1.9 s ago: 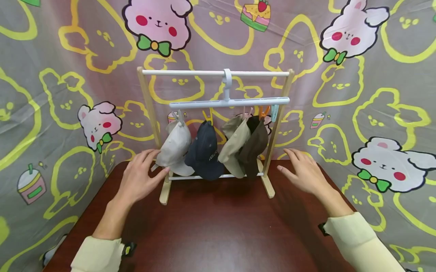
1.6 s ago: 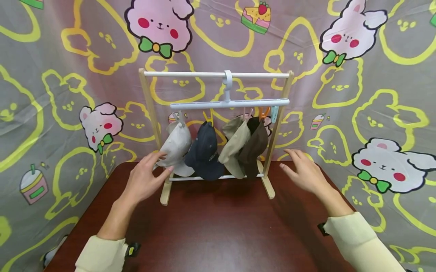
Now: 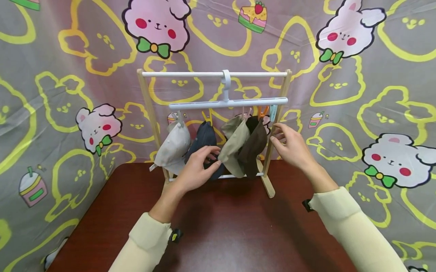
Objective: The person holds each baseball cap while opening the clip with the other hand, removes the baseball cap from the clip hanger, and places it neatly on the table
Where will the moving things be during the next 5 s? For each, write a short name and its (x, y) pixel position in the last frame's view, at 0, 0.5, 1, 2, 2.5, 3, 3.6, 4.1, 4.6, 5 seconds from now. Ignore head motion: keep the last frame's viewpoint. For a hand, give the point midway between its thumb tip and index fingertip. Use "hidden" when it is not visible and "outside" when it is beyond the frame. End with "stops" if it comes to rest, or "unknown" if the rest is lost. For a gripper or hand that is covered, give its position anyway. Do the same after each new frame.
dark brown baseball cap: (253, 147) (253, 147) (253, 147) (251, 145) (253, 146) (251, 147) (249, 153) (250, 168) (256, 176) (260, 181)
left hand: (221, 156) (238, 157) (242, 157) (245, 148) (245, 144) (244, 144) (239, 145) (241, 150) (246, 157) (250, 161)
right hand: (273, 131) (266, 124) (261, 116) (260, 115) (260, 116) (260, 115) (258, 117) (258, 116) (261, 115) (263, 114)

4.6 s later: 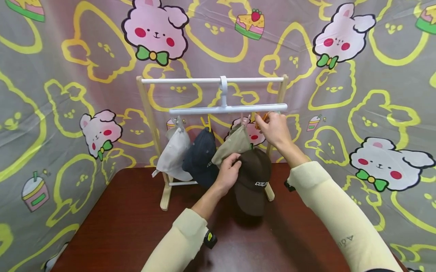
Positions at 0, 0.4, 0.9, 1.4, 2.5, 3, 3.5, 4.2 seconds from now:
dark brown baseball cap: (253, 180) (256, 185) (264, 191) (270, 198) (277, 212) stops
beige baseball cap: (232, 144) (232, 144) (232, 144) (232, 144) (232, 144) (229, 157) (228, 157) (234, 155)
left hand: (244, 161) (247, 165) (253, 171) (254, 182) (225, 178) (219, 163) (225, 154) (228, 160)
right hand: (257, 120) (259, 118) (260, 120) (261, 120) (262, 120) (260, 123) (255, 127) (246, 120)

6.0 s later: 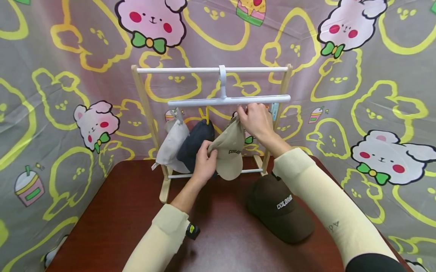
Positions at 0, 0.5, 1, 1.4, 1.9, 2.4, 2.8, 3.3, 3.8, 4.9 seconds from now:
beige baseball cap: (229, 149) (227, 151) (227, 160) (228, 169) (227, 176) (226, 187) stops
navy baseball cap: (194, 145) (194, 145) (194, 145) (194, 145) (194, 145) (194, 145) (194, 145) (200, 152) (198, 153) (205, 156)
left hand: (216, 148) (214, 150) (212, 156) (214, 164) (214, 174) (212, 191) (206, 190) (195, 165) (187, 150) (189, 151)

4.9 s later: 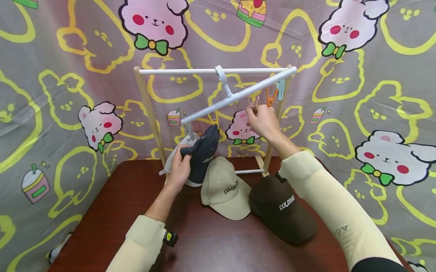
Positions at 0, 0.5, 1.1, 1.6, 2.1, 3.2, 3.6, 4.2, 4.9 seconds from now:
navy baseball cap: (202, 153) (199, 153) (196, 153) (197, 153) (197, 155) (182, 177) (179, 182) (177, 185) (177, 185)
white baseball cap: (175, 155) (175, 155) (175, 155) (175, 155) (175, 155) (175, 155) (175, 155) (175, 155) (181, 141)
left hand: (190, 151) (189, 151) (190, 151) (191, 152) (187, 151) (170, 177) (166, 192) (165, 156) (170, 147)
right hand: (247, 114) (231, 117) (212, 120) (211, 119) (216, 119) (217, 121) (216, 121) (217, 121) (220, 121)

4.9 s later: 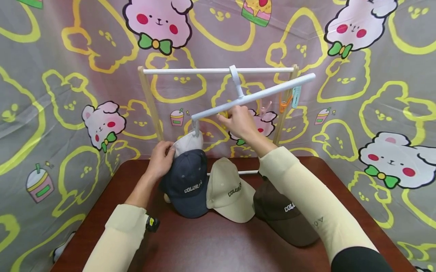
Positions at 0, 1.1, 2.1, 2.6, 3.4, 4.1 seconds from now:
white baseball cap: (187, 144) (174, 137) (178, 135) (174, 139) (153, 147) (134, 146)
left hand: (173, 147) (175, 132) (183, 137) (174, 136) (147, 132) (115, 120)
right hand: (224, 121) (215, 126) (194, 122) (198, 122) (195, 124) (216, 132)

